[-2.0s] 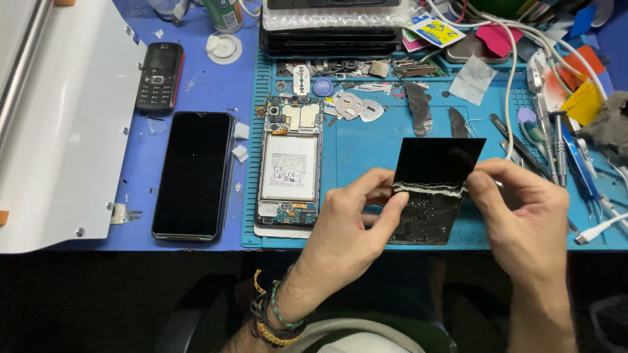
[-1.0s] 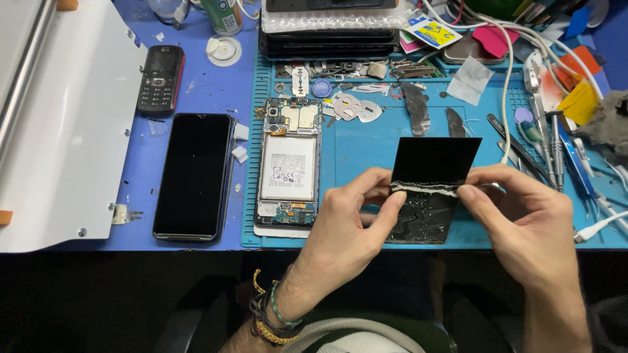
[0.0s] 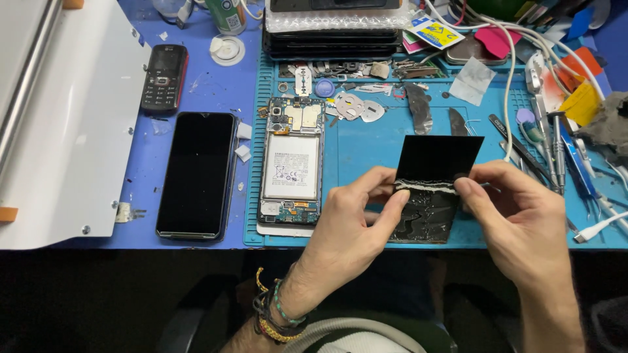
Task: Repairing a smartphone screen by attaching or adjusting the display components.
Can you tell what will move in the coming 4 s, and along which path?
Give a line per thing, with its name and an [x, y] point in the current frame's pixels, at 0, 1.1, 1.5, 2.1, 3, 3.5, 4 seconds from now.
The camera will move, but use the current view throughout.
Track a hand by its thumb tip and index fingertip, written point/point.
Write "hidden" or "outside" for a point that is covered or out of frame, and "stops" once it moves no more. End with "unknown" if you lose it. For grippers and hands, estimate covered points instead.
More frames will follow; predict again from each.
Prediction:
right hand: [460, 189]/[462, 183] [459, 185]/[460, 182] [466, 175]/[459, 188] [463, 175]/[461, 182] [461, 195]/[455, 185] [455, 203]/[449, 187] [453, 193]/[456, 187]

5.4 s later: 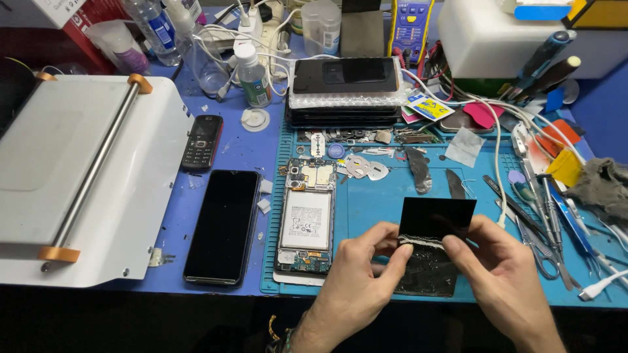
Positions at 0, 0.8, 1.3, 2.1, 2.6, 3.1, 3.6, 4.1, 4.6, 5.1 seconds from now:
right hand: [447, 247]/[444, 241] [440, 235]/[437, 223] [439, 232]/[437, 219] [446, 251]/[443, 227] [438, 241]/[438, 223] [431, 237]/[434, 217] [427, 231]/[431, 213] [428, 231]/[430, 216] [437, 238]/[437, 211] [433, 252]/[436, 214]

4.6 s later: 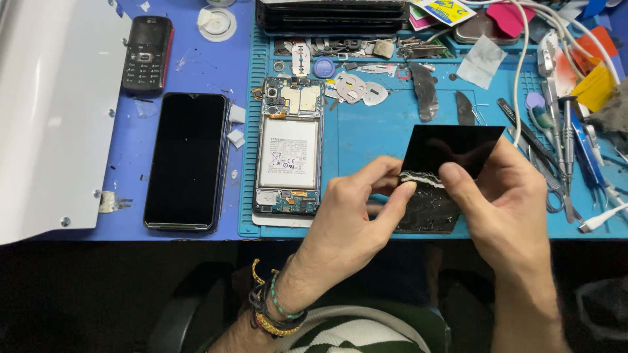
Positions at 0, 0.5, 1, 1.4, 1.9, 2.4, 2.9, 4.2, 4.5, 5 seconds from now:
left hand: [409, 194]/[409, 177] [410, 194]/[410, 177] [410, 195]/[410, 177] [408, 194]/[409, 175] [407, 192]/[409, 173] [407, 193]/[408, 173] [405, 195]/[407, 176] [400, 188]/[404, 175] [400, 189]/[407, 173] [395, 189]/[408, 171]
right hand: [446, 177]/[449, 144] [441, 193]/[447, 149] [438, 195]/[447, 153] [436, 189]/[444, 150] [431, 182]/[442, 142] [427, 177]/[440, 145] [421, 170]/[436, 141] [419, 185]/[444, 139] [433, 176]/[452, 141] [423, 185]/[450, 138]

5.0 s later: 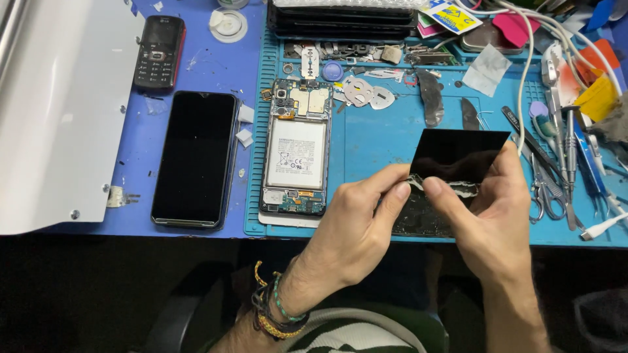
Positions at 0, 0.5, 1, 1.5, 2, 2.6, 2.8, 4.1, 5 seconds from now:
left hand: [403, 192]/[417, 175] [405, 193]/[415, 179] [401, 193]/[412, 178] [403, 194]/[416, 186] [402, 194]/[414, 182] [410, 191]/[417, 187] [418, 173]/[413, 179] [408, 170]/[413, 176] [422, 189]/[415, 193]
right hand: [430, 190]/[458, 145] [423, 191]/[463, 140] [420, 193]/[456, 143] [416, 190]/[451, 140] [416, 184]/[454, 142] [449, 180]/[451, 154] [445, 186]/[448, 157] [442, 186]/[445, 157] [442, 188]/[444, 167]

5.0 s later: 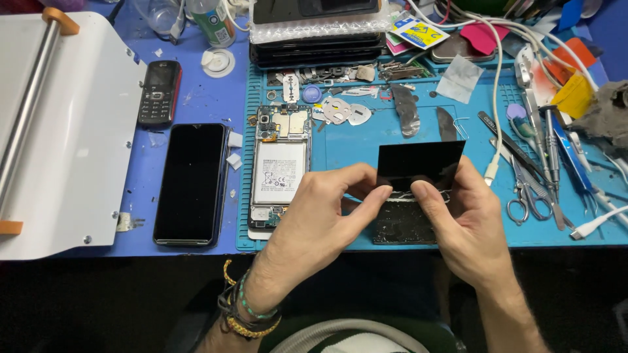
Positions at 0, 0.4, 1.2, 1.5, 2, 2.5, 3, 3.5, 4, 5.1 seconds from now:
left hand: [385, 195]/[381, 199] [377, 188]/[383, 179] [381, 191]/[380, 192] [376, 204]/[380, 195] [378, 200]/[377, 199] [383, 192]/[380, 190] [369, 176]/[377, 177] [364, 180]/[379, 181] [376, 200]/[380, 189] [392, 197]/[381, 198]

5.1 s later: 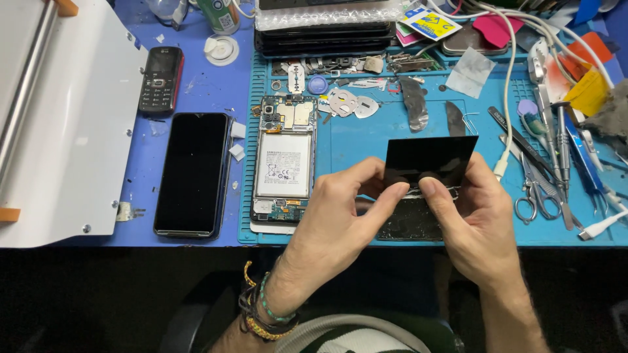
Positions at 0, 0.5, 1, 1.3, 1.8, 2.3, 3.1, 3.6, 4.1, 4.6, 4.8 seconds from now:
left hand: [401, 193]/[389, 194] [401, 184]/[396, 185] [392, 177]/[395, 184] [398, 197]/[390, 192] [403, 191]/[394, 195] [396, 184]/[395, 193] [396, 191]/[389, 197] [393, 182]/[389, 194] [410, 206]/[404, 194] [393, 201]/[396, 189] [401, 206]/[399, 193]

